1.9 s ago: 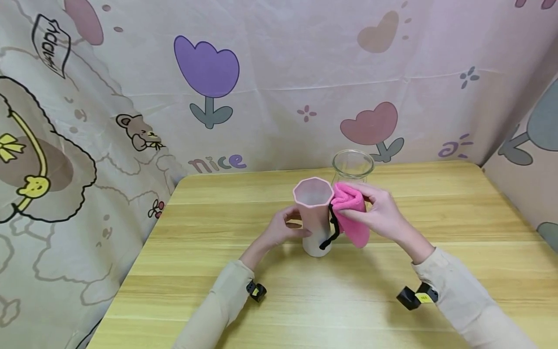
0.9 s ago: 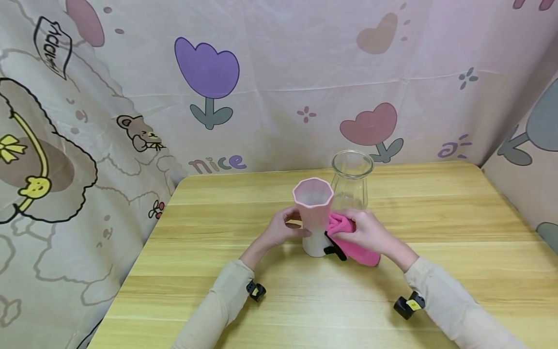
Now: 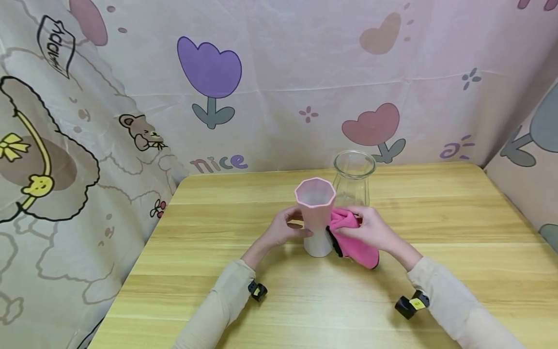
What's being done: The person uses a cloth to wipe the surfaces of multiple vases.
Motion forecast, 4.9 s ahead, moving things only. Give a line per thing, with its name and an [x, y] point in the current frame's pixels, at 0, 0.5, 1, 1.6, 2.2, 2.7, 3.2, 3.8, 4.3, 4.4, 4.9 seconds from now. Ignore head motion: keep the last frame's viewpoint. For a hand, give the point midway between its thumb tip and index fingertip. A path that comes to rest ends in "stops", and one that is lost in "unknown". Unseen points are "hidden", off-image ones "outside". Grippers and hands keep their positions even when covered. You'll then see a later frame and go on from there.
pink cloth with black trim: [352, 238] [350, 220] [348, 226] [356, 247] [365, 251] [350, 237] [351, 216] [364, 228] [367, 228] stops
right hand: [330, 223] [340, 201] [334, 208] [330, 234] [333, 244] [332, 219] [344, 198] [355, 208] stops

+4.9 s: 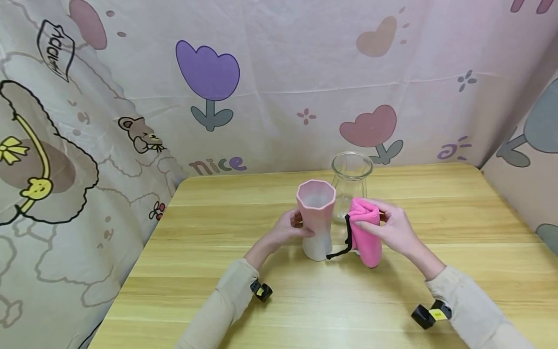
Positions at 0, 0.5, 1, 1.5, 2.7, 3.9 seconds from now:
pink cloth with black trim: [365, 233] [354, 214] [350, 231] [355, 245] [352, 239] [351, 218]
right hand: [354, 212] [343, 199] [333, 214] [330, 231] [332, 222] [341, 200]

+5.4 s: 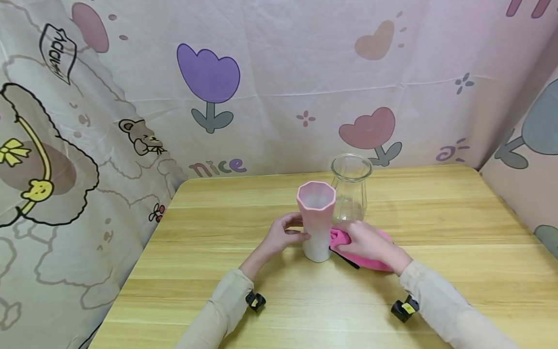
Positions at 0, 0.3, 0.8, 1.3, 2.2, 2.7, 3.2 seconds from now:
pink cloth with black trim: [359, 250] [362, 250] [352, 240] [350, 223] [393, 232] [427, 247] [421, 240]
left hand: [303, 227] [304, 227] [303, 227] [304, 227] [286, 224] [269, 227] [269, 228]
right hand: [329, 242] [329, 242] [331, 225] [336, 206] [385, 208] [410, 213] [406, 210]

